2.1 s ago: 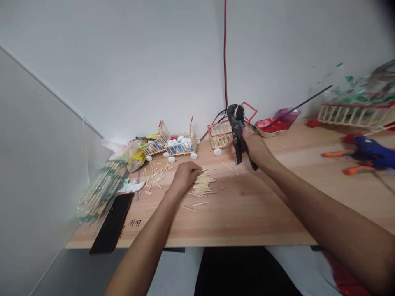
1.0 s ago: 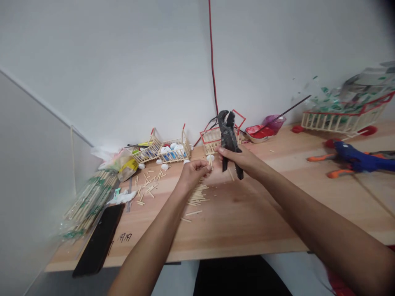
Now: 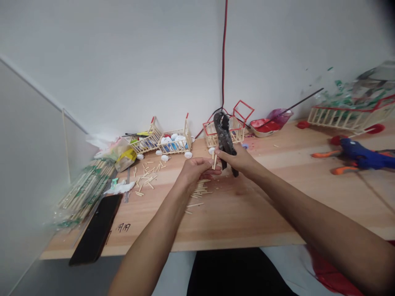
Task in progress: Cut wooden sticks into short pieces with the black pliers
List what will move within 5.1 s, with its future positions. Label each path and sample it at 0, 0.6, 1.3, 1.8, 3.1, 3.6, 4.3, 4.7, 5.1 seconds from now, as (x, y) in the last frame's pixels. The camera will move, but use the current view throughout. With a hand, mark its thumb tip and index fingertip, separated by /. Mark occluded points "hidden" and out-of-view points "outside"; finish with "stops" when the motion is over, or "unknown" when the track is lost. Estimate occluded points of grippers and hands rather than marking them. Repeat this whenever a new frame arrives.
black pliers: (224, 139) (224, 139) (223, 140) (224, 140) (230, 134) (221, 140) (215, 151) stops
short wooden sticks: (215, 162) (214, 162) (213, 161) (215, 161) (218, 156) (213, 158) (195, 149) stops
left hand: (219, 160)/(215, 165) (219, 160)/(216, 164) (219, 159)/(215, 163) (219, 163)/(219, 163) (219, 158)/(214, 156) (221, 159)/(217, 164) (202, 154)/(198, 160) stops
right hand: (215, 151)/(216, 153) (213, 152)/(216, 153) (212, 154)/(214, 156) (213, 153)/(218, 155) (215, 147)/(223, 155) (213, 153)/(219, 157) (212, 156)/(219, 169) (211, 157)/(213, 168) (211, 158)/(213, 169)

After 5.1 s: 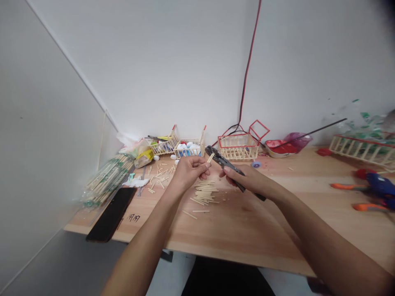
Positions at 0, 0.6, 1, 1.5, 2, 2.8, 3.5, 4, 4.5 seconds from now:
black pliers: (226, 164) (224, 166) (221, 168) (212, 174) (175, 176) (163, 180) (163, 177) (176, 173) (181, 175)
short wooden sticks: (210, 160) (209, 162) (206, 167) (198, 175) (159, 181) (147, 182) (146, 186) (156, 188) (163, 189)
left hand: (215, 164)/(210, 169) (214, 168)/(209, 173) (212, 171)/(206, 176) (199, 178)/(199, 184) (161, 185)/(163, 187) (147, 187)/(153, 185) (146, 191)/(154, 189) (157, 189)/(162, 188) (164, 188)/(169, 189)
right hand: (223, 168)/(223, 179) (221, 170)/(224, 182) (218, 173)/(230, 185) (210, 180)/(226, 189) (171, 183)/(190, 187) (156, 181)/(174, 193) (159, 173)/(174, 191) (176, 184)/(184, 176) (181, 185)/(190, 175)

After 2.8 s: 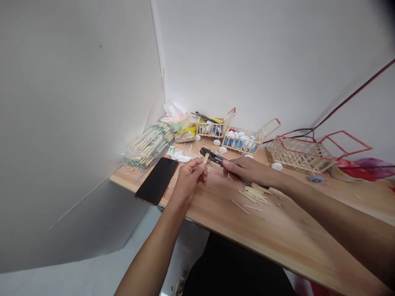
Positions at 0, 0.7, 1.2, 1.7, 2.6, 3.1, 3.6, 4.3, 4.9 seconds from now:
black pliers: (222, 162) (226, 159) (240, 160) (244, 164) (269, 152) (345, 160) outside (390, 157) (318, 163)
short wooden sticks: (206, 160) (209, 163) (232, 169) (238, 173) (229, 169) (252, 175) hidden hidden hidden
short wooden sticks: hidden hidden hidden hidden (297, 192) (297, 192) (297, 192) (293, 169) (285, 178)
left hand: (208, 164)/(209, 163) (214, 170)/(213, 168) (240, 172)/(234, 172) (244, 173)/(241, 175) (234, 171)/(233, 175) (252, 173)/(253, 178) (303, 186)/(302, 191) (311, 176)/(299, 174) (308, 175)/(300, 181)
right hand: (221, 161)/(226, 179) (227, 154)/(232, 178) (242, 171)/(245, 165) (247, 174)/(253, 166) (276, 149)/(261, 169) (357, 156)/(317, 169) outside/(357, 158) (381, 154)/(334, 159) (301, 170)/(298, 177)

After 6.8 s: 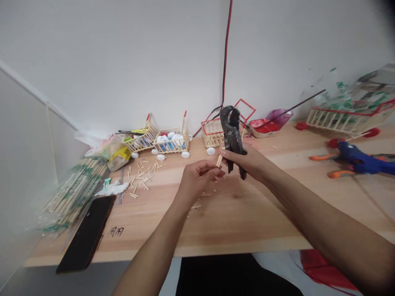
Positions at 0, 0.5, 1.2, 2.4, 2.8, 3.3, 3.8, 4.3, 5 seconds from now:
black pliers: (233, 136) (232, 137) (220, 147) (212, 154) (220, 152) (220, 160) (219, 161) (218, 162) (212, 163)
short wooden sticks: (219, 160) (220, 162) (215, 164) (207, 160) (200, 153) (202, 156) (201, 158) (201, 159) (199, 163)
left hand: (221, 170)/(222, 169) (219, 168)/(222, 171) (221, 168)/(217, 173) (212, 162)/(212, 166) (202, 158)/(203, 162) (205, 162)/(204, 167) (203, 165)/(203, 170) (204, 166)/(204, 170) (201, 169)/(201, 173)
right hand: (216, 153)/(225, 160) (216, 154)/(224, 161) (211, 163)/(217, 165) (206, 172)/(211, 164) (219, 158)/(221, 168) (215, 164)/(217, 175) (214, 164)/(217, 175) (213, 165)/(218, 176) (210, 168)/(226, 178)

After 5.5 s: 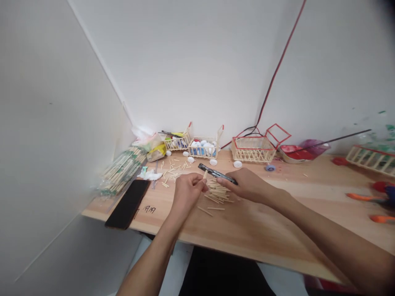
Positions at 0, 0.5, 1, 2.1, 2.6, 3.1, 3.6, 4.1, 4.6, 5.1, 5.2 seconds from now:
black pliers: (218, 174) (183, 173) (180, 174) (198, 171) (203, 175) (206, 171) (195, 172) (200, 177) (200, 176) (206, 164) (207, 164)
short wooden sticks: (205, 175) (173, 177) (169, 179) (174, 175) (185, 173) (193, 172) (183, 175) (186, 176) stops
left hand: (205, 181)/(207, 186) (175, 182)/(176, 186) (170, 182)/(172, 185) (175, 179)/(179, 179) (187, 177)/(192, 175) (195, 177)/(198, 174) (184, 179)/(186, 178) (186, 179)/(190, 180) (188, 181)/(191, 180) (186, 179)/(189, 181) (186, 179)/(189, 183)
right hand: (215, 180)/(232, 190) (179, 178)/(198, 182) (176, 179)/(194, 181) (193, 166)/(200, 183) (202, 174)/(208, 190) (206, 175)/(216, 189) (197, 173)/(210, 188) (200, 176)/(207, 192) (199, 181)/(212, 191) (206, 165)/(216, 182) (206, 164)/(214, 182)

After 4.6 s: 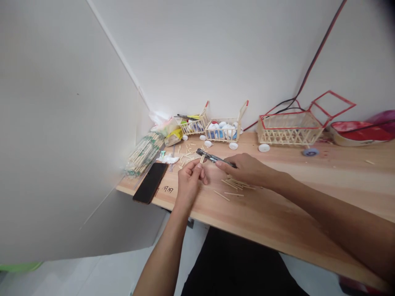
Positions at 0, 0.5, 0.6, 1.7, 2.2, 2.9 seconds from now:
black pliers: (217, 160) (224, 147) (225, 146) (338, 61) (328, 64) (320, 71)
left hand: (203, 163)/(207, 163) (201, 162)/(205, 164) (201, 162)/(205, 166) (236, 162)/(237, 164) (244, 199)/(246, 160) (239, 211)/(246, 171)
right hand: (215, 164)/(230, 175) (223, 147)/(235, 166) (224, 146)/(233, 165) (299, 81)/(296, 98) (294, 83)/(293, 98) (292, 88)/(293, 100)

